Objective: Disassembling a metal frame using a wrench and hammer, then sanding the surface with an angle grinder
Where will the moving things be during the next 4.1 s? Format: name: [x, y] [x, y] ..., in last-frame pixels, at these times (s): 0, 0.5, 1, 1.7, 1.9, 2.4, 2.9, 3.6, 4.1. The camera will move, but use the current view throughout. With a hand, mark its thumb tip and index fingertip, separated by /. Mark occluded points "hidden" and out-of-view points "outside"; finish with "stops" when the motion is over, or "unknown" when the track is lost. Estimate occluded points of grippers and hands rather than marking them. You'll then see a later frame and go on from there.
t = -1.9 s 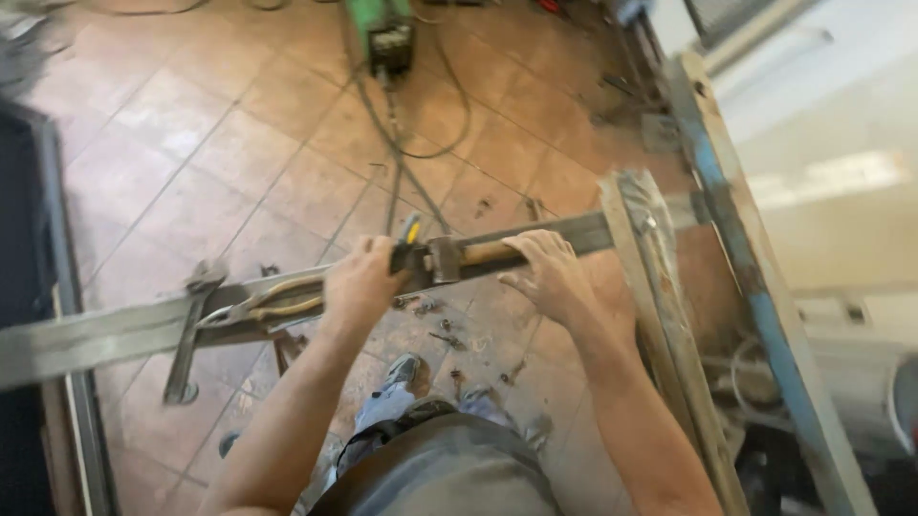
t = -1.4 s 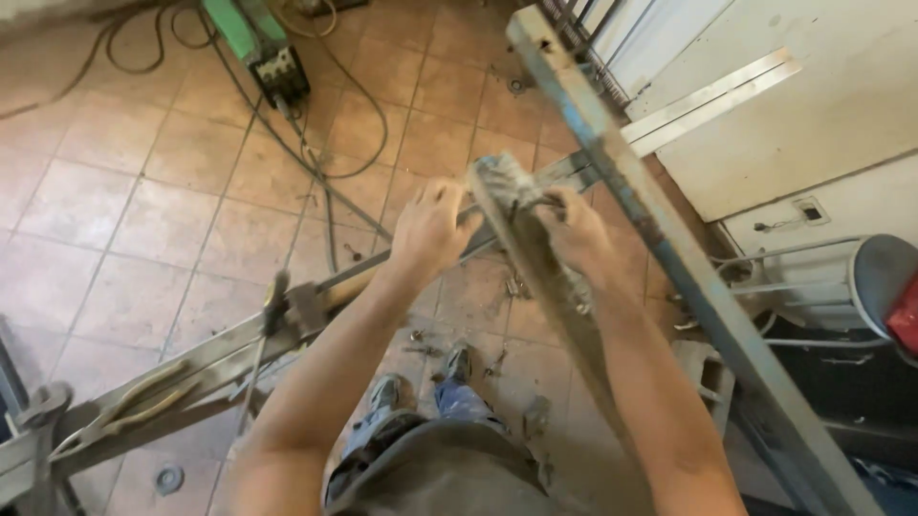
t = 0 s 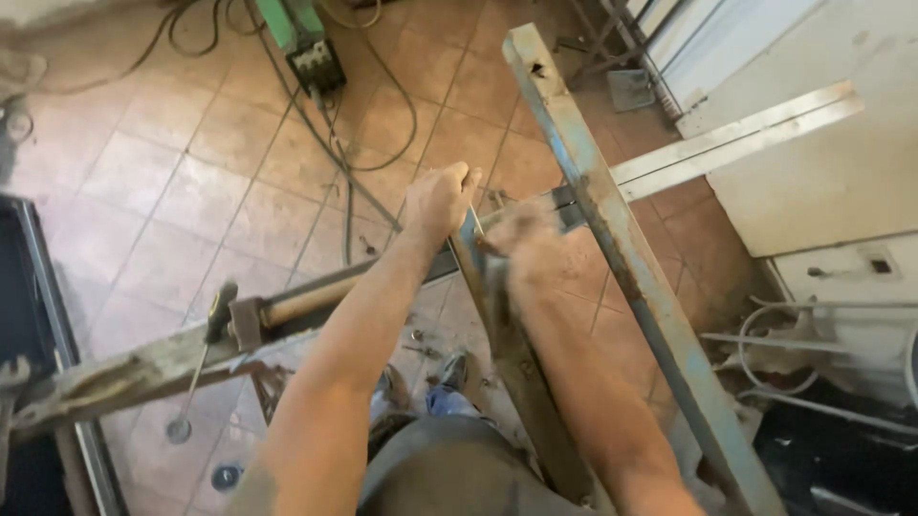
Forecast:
long grey fabric strip: [524, 344] [592, 397] outside outside outside outside outside outside outside
left hand: [477, 181]/[460, 195] [546, 265]/[531, 260] [562, 364]/[534, 354] outside outside outside outside outside outside
right hand: [548, 212]/[525, 231] [715, 358]/[673, 375] outside outside outside outside outside outside outside

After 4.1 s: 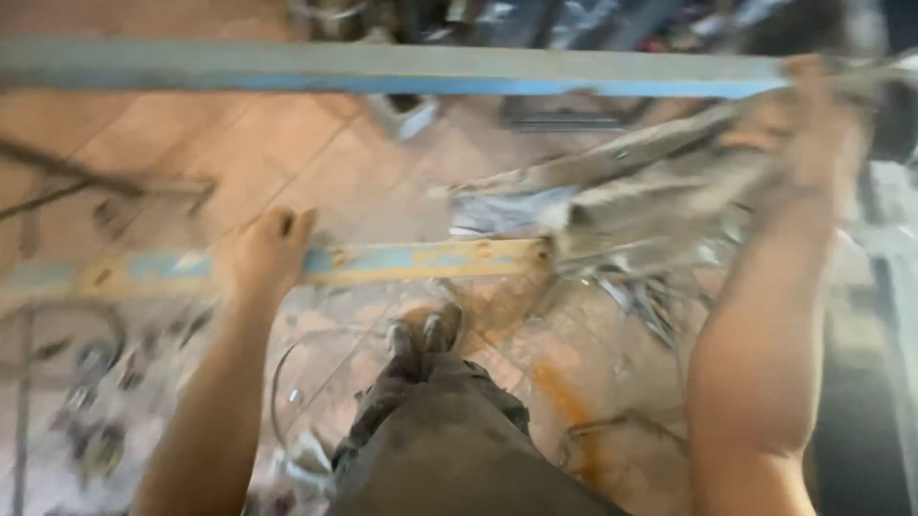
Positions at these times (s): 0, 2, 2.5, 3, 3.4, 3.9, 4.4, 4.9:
long grey fabric strip: [645, 201] [725, 189] [742, 221] outside outside [828, 184] outside outside
left hand: [311, 215]/[296, 235] [700, 220]/[690, 220] [727, 201]/[692, 218] [675, 174]/[640, 176] [890, 222]/[824, 199] [792, 202]/[761, 223] [807, 205]/[770, 212] [809, 211]/[773, 223]
right hand: [791, 68]/[774, 77] [733, 174]/[714, 169] [761, 206]/[730, 207] outside outside [830, 211]/[806, 209] outside outside

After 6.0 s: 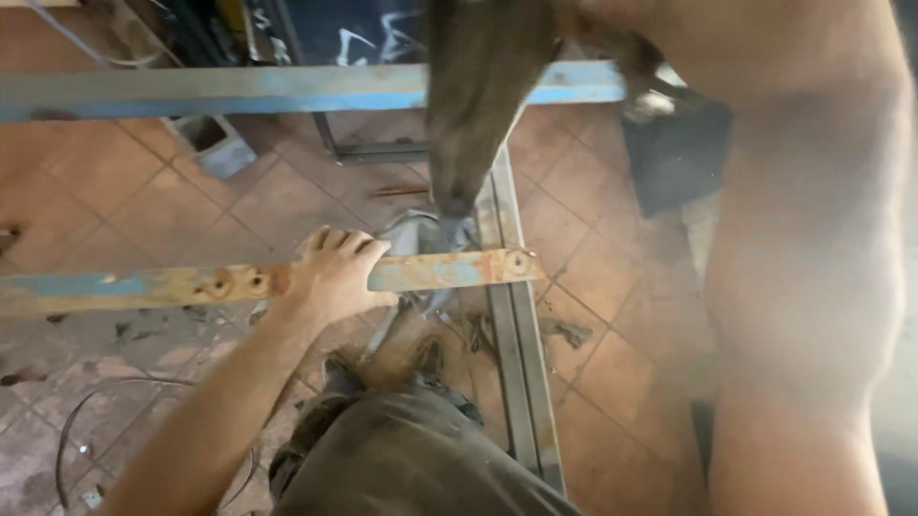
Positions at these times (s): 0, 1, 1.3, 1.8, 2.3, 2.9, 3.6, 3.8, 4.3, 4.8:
long grey fabric strip: [485, 93] outside outside outside outside outside outside stops
left hand: [394, 298]/[382, 246] [92, 442]/[93, 429] [17, 349]/outside outside outside outside outside outside outside outside
right hand: [618, 91]/[683, 107] [104, 245]/[116, 239] [4, 274]/[22, 265] outside outside outside outside outside outside outside

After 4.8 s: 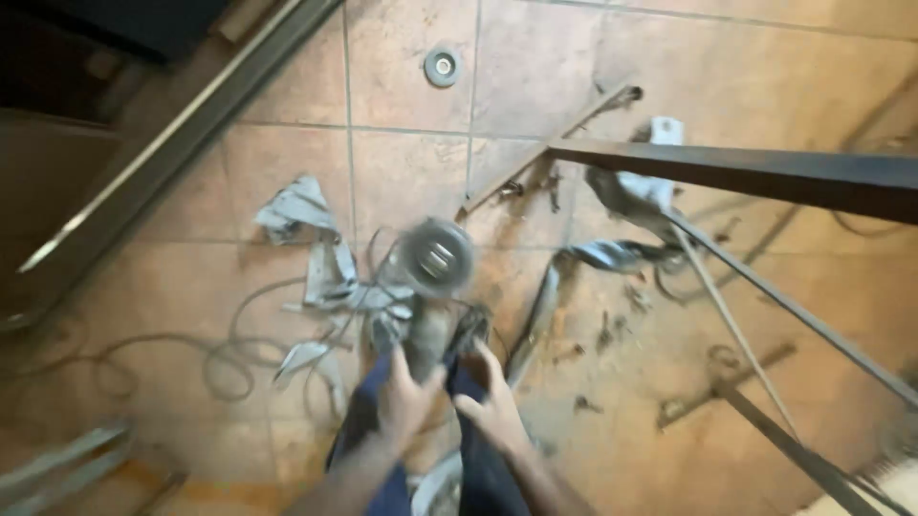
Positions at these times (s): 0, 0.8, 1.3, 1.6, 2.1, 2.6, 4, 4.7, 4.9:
angle grinder: [427, 315] outside hidden hidden hidden hidden hidden hidden hidden

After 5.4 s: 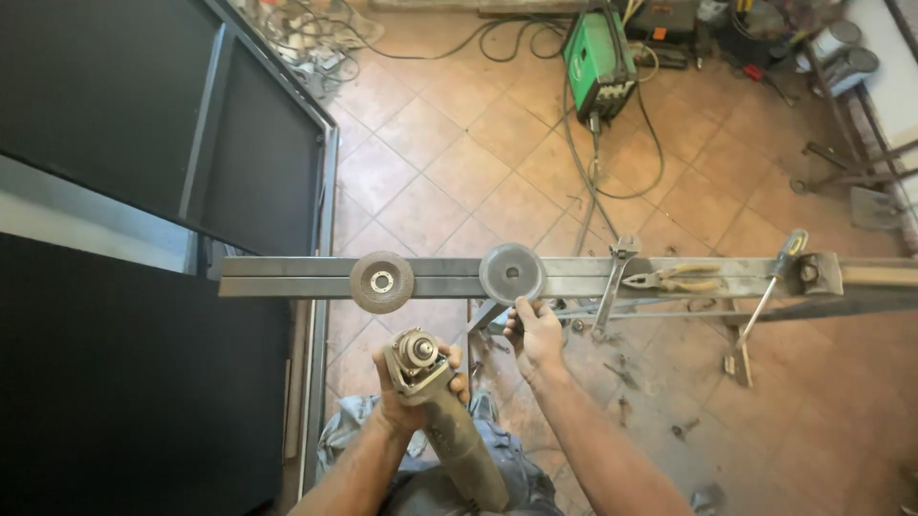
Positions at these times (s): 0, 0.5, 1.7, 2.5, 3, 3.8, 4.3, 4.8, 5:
angle grinder: [445, 416] [354, 412] outside outside outside outside outside outside outside
brown grinding disc: [382, 282] [384, 276] outside outside outside outside outside outside outside
left hand: [375, 356]/[443, 350] [294, 349]/[369, 353] outside outside outside outside outside outside outside
right hand: [521, 297]/[523, 307] [404, 294]/[404, 308] outside outside outside outside outside outside outside

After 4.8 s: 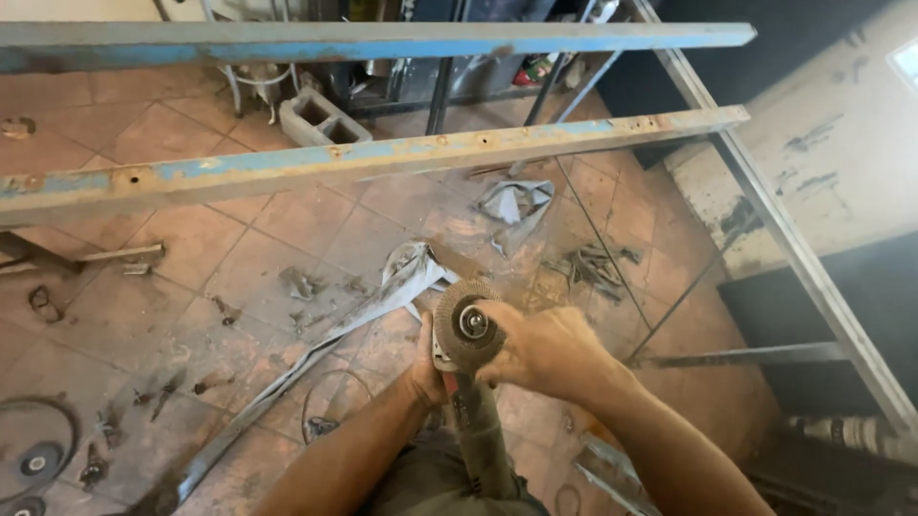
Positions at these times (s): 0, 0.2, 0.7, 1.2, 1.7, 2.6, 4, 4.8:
angle grinder: [470, 401] [470, 403] [463, 402] [485, 406] [559, 318] [769, 192] [786, 111] [784, 109]
brown grinding disc: [470, 322] [470, 324] [467, 345] [502, 360] [576, 260] [775, 154] [765, 106] [763, 104]
left hand: [431, 311]/[481, 324] [429, 309]/[483, 323] [425, 332]/[480, 335] [439, 342]/[493, 347] [544, 261]/[559, 266] [773, 222]/[739, 205] [792, 121]/[786, 119] [792, 116]/[784, 118]
right hand: [476, 378]/[485, 320] [468, 387]/[479, 318] [449, 390]/[457, 302] [504, 395]/[501, 324] [598, 298]/[632, 258] [782, 176]/[766, 175] [787, 128]/[780, 113] [788, 128]/[781, 115]

